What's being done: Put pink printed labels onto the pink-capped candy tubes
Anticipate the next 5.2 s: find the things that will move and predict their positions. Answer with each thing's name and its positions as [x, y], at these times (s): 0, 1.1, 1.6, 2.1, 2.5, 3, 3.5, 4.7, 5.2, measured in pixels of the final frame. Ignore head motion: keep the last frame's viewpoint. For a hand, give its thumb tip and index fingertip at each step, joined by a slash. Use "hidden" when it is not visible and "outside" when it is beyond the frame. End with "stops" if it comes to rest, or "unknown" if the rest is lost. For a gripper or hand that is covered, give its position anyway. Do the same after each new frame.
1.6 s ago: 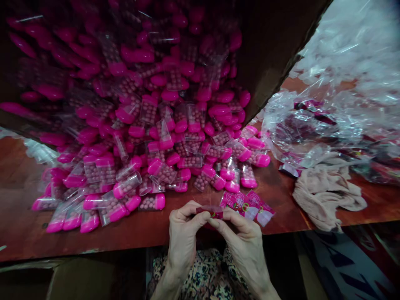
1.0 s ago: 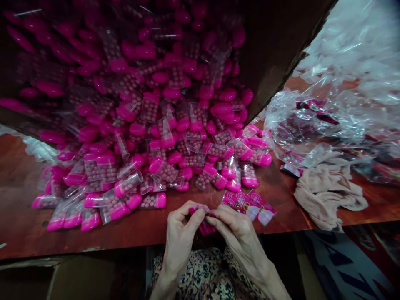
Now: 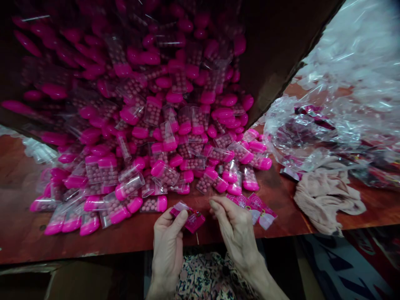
pink printed label sleeve: [189, 217] [184, 207] [185, 203] [191, 204] [187, 202] [187, 205] [195, 205] [182, 198] [201, 225]
pink-capped candy tube: [207, 179] [200, 225] [201, 222] [206, 225] [204, 222] [205, 225] [208, 224] [200, 234] [222, 218]
left hand: [187, 208]/[185, 205] [179, 196]/[178, 196] [192, 204]/[187, 199] [201, 212]/[199, 197] [202, 208]/[196, 197] [201, 217]/[203, 199] [209, 223]/[211, 211] [181, 196]/[189, 197] [205, 215]/[201, 216]
right hand: [212, 200]/[205, 202] [192, 232]/[195, 236] [197, 229]/[195, 232] [203, 232]/[202, 237] [199, 230]/[198, 233] [201, 233]/[197, 228] [204, 233]/[204, 234] [199, 240]/[198, 243] [222, 226]/[213, 212]

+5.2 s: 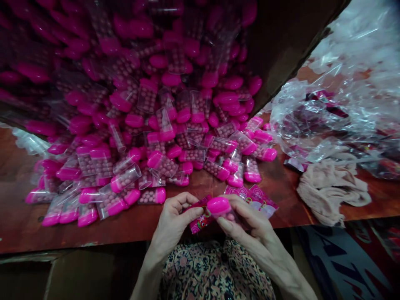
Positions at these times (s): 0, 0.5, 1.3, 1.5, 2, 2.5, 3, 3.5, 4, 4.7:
pink printed label sleeve: [200, 217] [201, 200] [196, 205] [193, 205] [191, 204] [201, 208] [200, 211] [183, 203] [174, 200] [182, 197]
pink-capped candy tube: [223, 211] [222, 208] [222, 211] [230, 210] [220, 209] [213, 196] [217, 197] [213, 197] [212, 202] [204, 216]
left hand: [205, 207]/[200, 208] [195, 203]/[195, 187] [188, 200]/[187, 206] [185, 198]/[183, 206] [186, 200]/[179, 204] [194, 214]/[190, 214] [201, 211]/[199, 204] [180, 197]/[178, 201] [171, 196]/[171, 200] [178, 193]/[176, 195]
right hand: [222, 219]/[212, 205] [220, 210]/[215, 206] [219, 215]/[215, 211] [231, 211]/[225, 211] [219, 207]/[212, 208] [213, 208]/[211, 191] [207, 207]/[203, 213] [209, 207]/[210, 191] [211, 203]/[214, 191] [203, 217]/[206, 202]

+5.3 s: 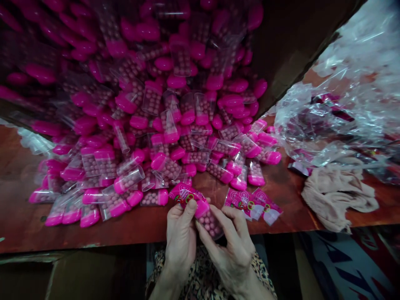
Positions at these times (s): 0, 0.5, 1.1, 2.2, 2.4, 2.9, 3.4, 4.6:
pink printed label sleeve: [186, 197] [188, 195] [193, 197] [195, 195] [187, 193] [188, 194] [193, 194] [198, 198]
pink-capped candy tube: [209, 219] [213, 218] [214, 219] [215, 217] [208, 214] [208, 216] [206, 215] [204, 209]
left hand: [196, 198]/[199, 201] [200, 200]/[204, 193] [209, 205]/[213, 199] [209, 205]/[214, 197] [200, 200]/[207, 194] [204, 204]/[209, 197] [204, 204]/[211, 197] [200, 208]/[211, 205]
right hand: [205, 219]/[210, 207] [205, 220]/[210, 207] [206, 222]/[213, 208] [206, 225]/[214, 207] [203, 224]/[206, 205] [202, 225]/[208, 207] [204, 222]/[200, 220] [205, 218]/[202, 218]

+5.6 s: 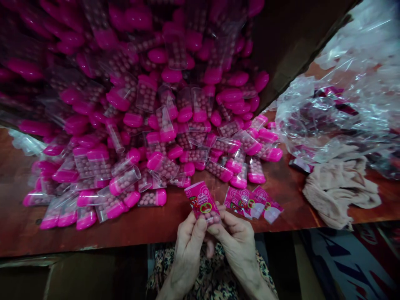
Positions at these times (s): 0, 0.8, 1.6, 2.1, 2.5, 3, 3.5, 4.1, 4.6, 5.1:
pink printed label sleeve: [202, 202] [199, 215] hidden hidden hidden hidden hidden hidden hidden hidden
pink-capped candy tube: [207, 211] [202, 220] hidden hidden hidden hidden hidden hidden hidden hidden
pink printed label sleeve: [234, 199] [234, 199] [234, 199] [234, 199] [234, 199] [234, 199] [238, 201] [231, 206] [224, 215] [214, 216]
beige cloth rag: [339, 190] [339, 190] [339, 190] [352, 184] [349, 182] [340, 185] [332, 186] stops
left hand: [205, 215]/[218, 210] [205, 224]/[210, 211] unknown
right hand: [203, 221]/[203, 224] [197, 237]/[198, 235] [215, 226]/[212, 221] [335, 195]/[325, 198] [336, 206]/[323, 199] [311, 195]/[321, 187] [262, 200]/[260, 200] [243, 215]/[244, 210] [243, 211]/[232, 219] [220, 213]/[221, 227]

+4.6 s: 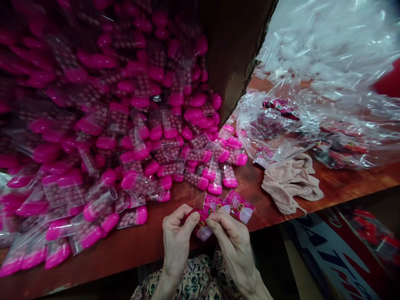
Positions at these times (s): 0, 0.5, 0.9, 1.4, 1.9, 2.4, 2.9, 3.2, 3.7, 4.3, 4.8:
pink printed label sleeve: [201, 223] [192, 226] [178, 223] [176, 225] [171, 225] [135, 235] [132, 228] [136, 223] [144, 221] [150, 218] [151, 220]
pink-capped candy tube: [139, 183] [139, 183] [139, 183] [139, 183] [139, 183] [139, 183] [160, 212] [167, 232] [167, 235] [172, 233] [170, 234]
left hand: [197, 211]/[200, 222] [189, 219]/[191, 229] [169, 215]/[172, 227] [168, 219]/[172, 220] [159, 219]/[161, 226] [117, 230]/[120, 235] [107, 224]/[116, 226] [113, 220]/[121, 223] [130, 216]/[128, 218] [140, 213]/[137, 201] [140, 213]/[139, 200]
right hand: [212, 217]/[205, 226] [193, 223]/[194, 236] [175, 221]/[178, 239] [174, 220]/[173, 225] [172, 217]/[174, 237] [144, 190]/[150, 180] [155, 221]/[167, 217] [163, 242]/[176, 239] [166, 243]/[173, 244] [170, 237]/[177, 240] [168, 240]/[176, 240]

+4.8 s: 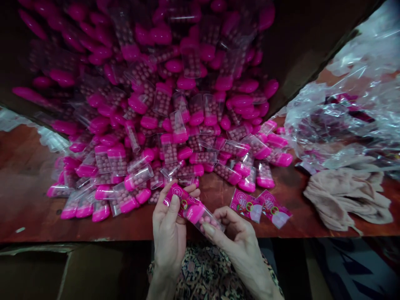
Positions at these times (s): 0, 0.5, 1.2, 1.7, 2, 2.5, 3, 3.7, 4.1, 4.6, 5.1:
pink printed label sleeve: [181, 202] [180, 198] [184, 199] [179, 196] [185, 195] [188, 198] [193, 195] [191, 196] [192, 197] [191, 197] [206, 205]
pink-capped candy tube: [204, 218] [205, 217] [203, 220] [198, 222] [202, 219] [206, 219] [205, 214] [204, 213] [206, 215] [201, 216] [211, 213]
left hand: [178, 192]/[174, 181] [189, 198]/[194, 195] [190, 201]/[196, 196] [186, 196]/[192, 197] [190, 196]/[195, 197] [194, 202]/[200, 204] [198, 207]/[204, 204] [193, 206]/[196, 205] [198, 206]/[200, 202] [197, 205]/[200, 204] [214, 217]/[216, 214]
right hand: [204, 223]/[209, 226] [203, 224]/[207, 222] [198, 224]/[203, 225] [195, 225]/[200, 226] [199, 221]/[201, 222] [201, 223]/[203, 223] [205, 219]/[209, 220] [204, 217]/[207, 219] [203, 218]/[207, 219] [200, 232]/[205, 217] [210, 226]/[215, 208]

